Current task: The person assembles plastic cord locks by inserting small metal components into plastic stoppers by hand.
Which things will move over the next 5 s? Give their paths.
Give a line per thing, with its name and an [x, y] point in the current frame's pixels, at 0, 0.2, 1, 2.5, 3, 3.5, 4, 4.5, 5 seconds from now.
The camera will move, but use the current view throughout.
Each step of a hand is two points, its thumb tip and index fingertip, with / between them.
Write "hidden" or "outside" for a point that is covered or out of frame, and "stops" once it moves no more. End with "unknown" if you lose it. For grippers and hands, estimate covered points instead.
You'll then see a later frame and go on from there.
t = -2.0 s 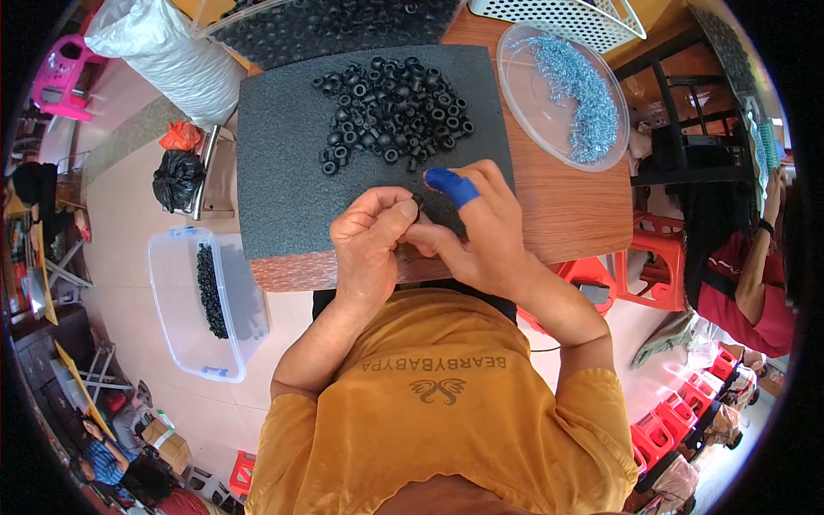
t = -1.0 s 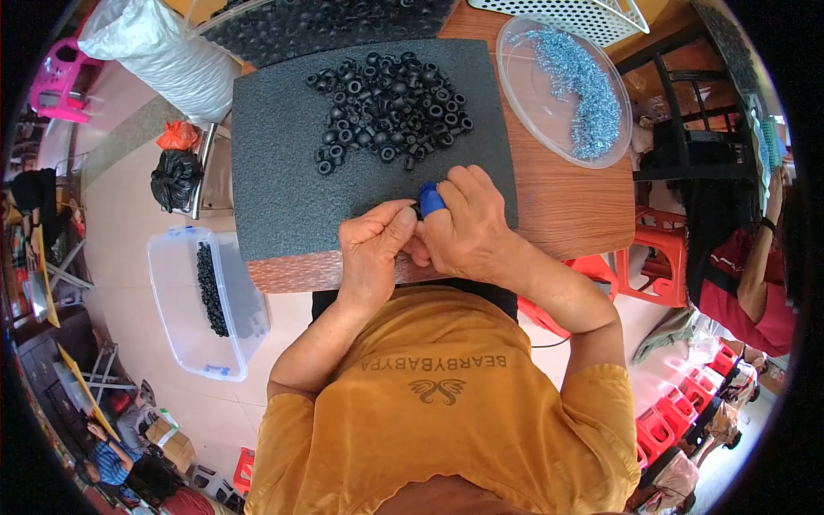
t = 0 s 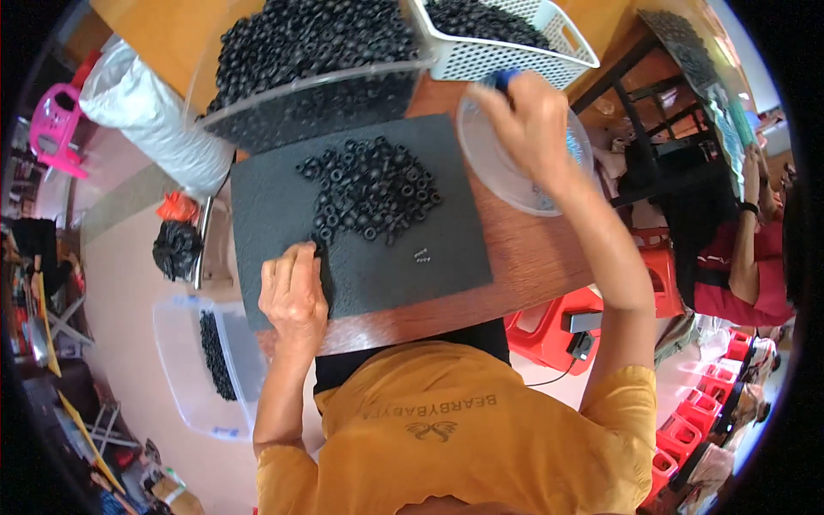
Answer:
black plastic cord lock body: hidden hidden hidden hidden [372, 272] [342, 275] [312, 278] [337, 265] [364, 251]
left hand: [314, 258]/[311, 244] [329, 257]/[327, 241] [350, 274]/[352, 259] [382, 274]/[391, 263] [364, 268]/[376, 257] [332, 275]/[340, 263] [304, 280]/[311, 269] [332, 257]/[340, 248] [362, 252]/[363, 244]
right hand: [474, 95]/[507, 101] [520, 23]/[542, 19] [436, 265]/[436, 257] [393, 276]/[390, 253] [380, 263]/[388, 256] [332, 243]/[335, 233] [321, 248]/[327, 238] [366, 296]/[361, 276] [377, 268]/[380, 249]

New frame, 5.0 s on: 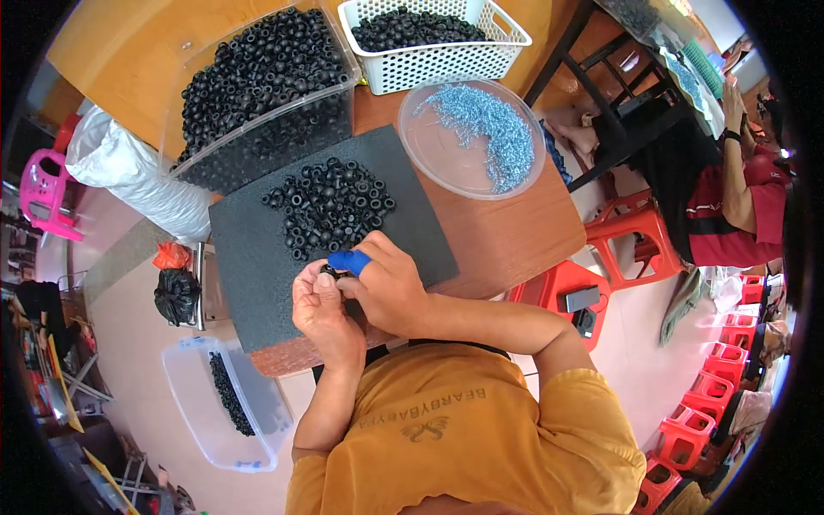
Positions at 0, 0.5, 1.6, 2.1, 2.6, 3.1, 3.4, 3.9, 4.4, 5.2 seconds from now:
black plastic cord lock body: [327, 270] [334, 268] [348, 276] [350, 277] [352, 278] [357, 277] [361, 277] [357, 275] [363, 281] hidden
left hand: [324, 271]/[326, 265] [326, 271]/[328, 262] [344, 279]/[350, 265] [348, 280]/[353, 265] unknown
right hand: [341, 284]/[339, 266] [353, 297]/[343, 281] [368, 271]/[363, 250] [370, 267]/[364, 250] [373, 267]/[367, 252] [373, 271]/[366, 256] [375, 271]/[367, 260] [365, 292]/[362, 262] [374, 285]/[374, 272] [389, 313]/[394, 297]

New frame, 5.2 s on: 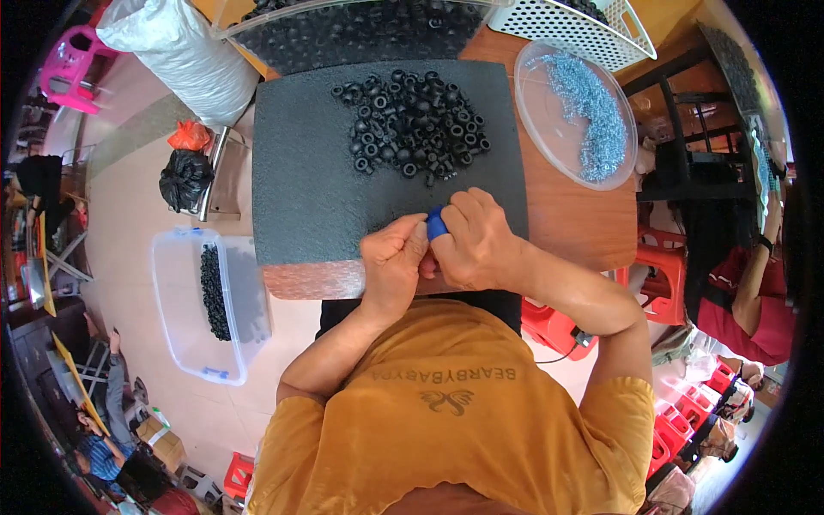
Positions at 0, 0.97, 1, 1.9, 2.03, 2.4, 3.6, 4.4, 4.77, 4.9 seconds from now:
black plastic cord lock body: hidden [368, 174] [368, 176] [401, 211] [400, 212] [398, 217] [386, 209] [413, 219] [416, 229] [415, 232]
small metal spring: [449, 176] [449, 176] [449, 176] hidden hidden hidden hidden [425, 212] hidden hidden
left hand: [425, 222]/[439, 226] [357, 181]/[359, 169] [357, 183]/[359, 170] [404, 222]/[402, 197] [405, 223]/[406, 202] [407, 223]/[402, 202] [395, 214]/[386, 200] [415, 230]/[413, 204] [422, 241]/[421, 218] [423, 243]/[424, 220]
right hand: [443, 262]/[457, 246] [565, 28]/[587, 30] [558, 39]/[577, 42] [418, 206]/[420, 192] [417, 204]/[417, 188] [416, 213]/[418, 196] [460, 184]/[457, 167] [434, 222]/[440, 204] [426, 227]/[433, 208] [425, 230]/[431, 217]

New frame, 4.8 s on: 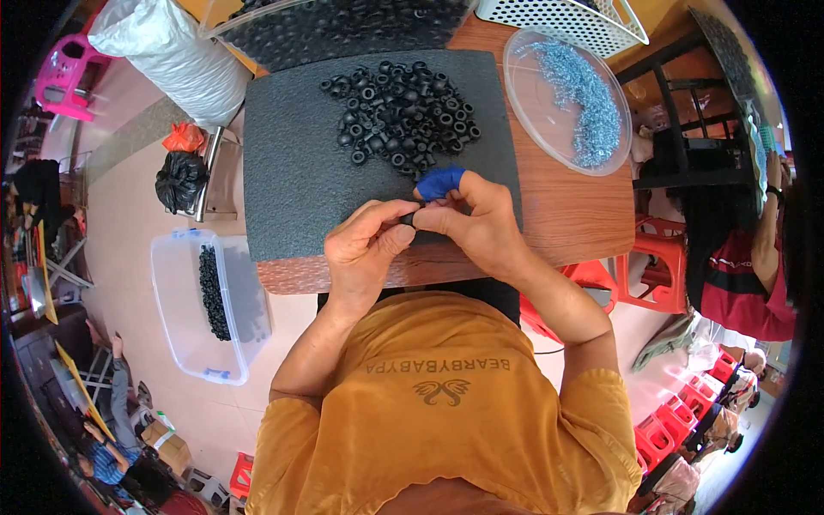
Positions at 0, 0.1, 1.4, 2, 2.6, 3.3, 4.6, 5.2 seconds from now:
black plastic cord lock body: [407, 219] [406, 221] [398, 201] [410, 210] [414, 218] [422, 214] [431, 210] [430, 214]
black plastic plunger: hidden hidden [412, 213] [432, 207] [424, 215] [430, 212] hidden hidden
left hand: [413, 231]/[412, 207] [414, 232]/[414, 209] [399, 206]/[399, 189] [408, 215]/[414, 199] [420, 224]/[420, 206] [424, 222]/[425, 201] [416, 201]/[420, 203] [415, 211]/[431, 213]
right hand: [417, 216]/[424, 197] [416, 220]/[422, 206] [419, 219]/[418, 194] [441, 209]/[445, 181] [434, 219]/[436, 201] [442, 212]/[444, 192] [421, 234]/[441, 218] [433, 226]/[447, 213]

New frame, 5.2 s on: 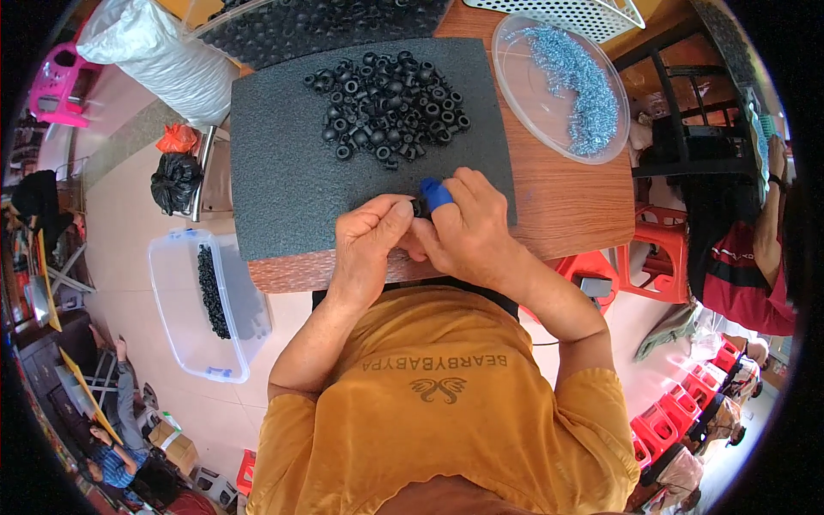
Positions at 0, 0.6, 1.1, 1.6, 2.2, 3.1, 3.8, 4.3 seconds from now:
small metal spring: hidden hidden hidden hidden hidden hidden [418, 180] [399, 190]
left hand: [404, 204]/[421, 206] [406, 203]/[419, 200] [407, 206]/[420, 208] [347, 169]/[348, 151] [346, 191]/[351, 179] [335, 194]/[338, 175] [365, 190]/[372, 179] [395, 208]/[388, 178]
right hand: [423, 219]/[436, 205] [425, 235]/[439, 228] [422, 232]/[441, 223] outside [565, 101]/[565, 98] [558, 116]/[559, 107] [427, 181]/[429, 153] [412, 190]/[414, 172]

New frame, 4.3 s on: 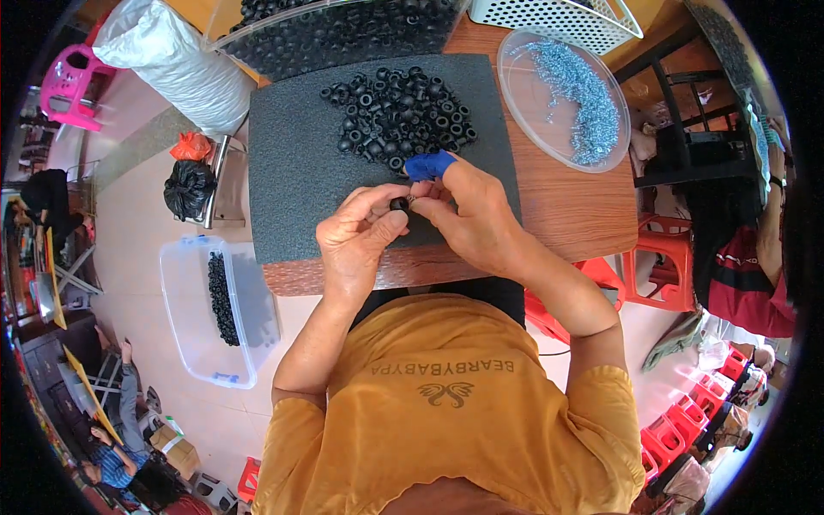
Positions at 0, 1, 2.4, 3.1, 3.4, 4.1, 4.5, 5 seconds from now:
black plastic cord lock body: [399, 203] [409, 211] [374, 201] [391, 195] [404, 203] [414, 213] stops
black plastic plunger: hidden hidden hidden [405, 204] [420, 196] hidden hidden hidden
left hand: [407, 215]/[400, 187] [415, 218]/[410, 198] [373, 202]/[373, 188] [392, 195]/[393, 183] [405, 207]/[406, 192] [422, 223]/[419, 203] [419, 217]/[421, 200] [419, 213]/[423, 198]
right hand: [423, 198]/[425, 181] [419, 205]/[422, 181] [412, 187]/[417, 186] [413, 212]/[410, 185] [432, 193]/[431, 164] [433, 204]/[438, 188] [430, 202]/[429, 176] [433, 205]/[440, 182]

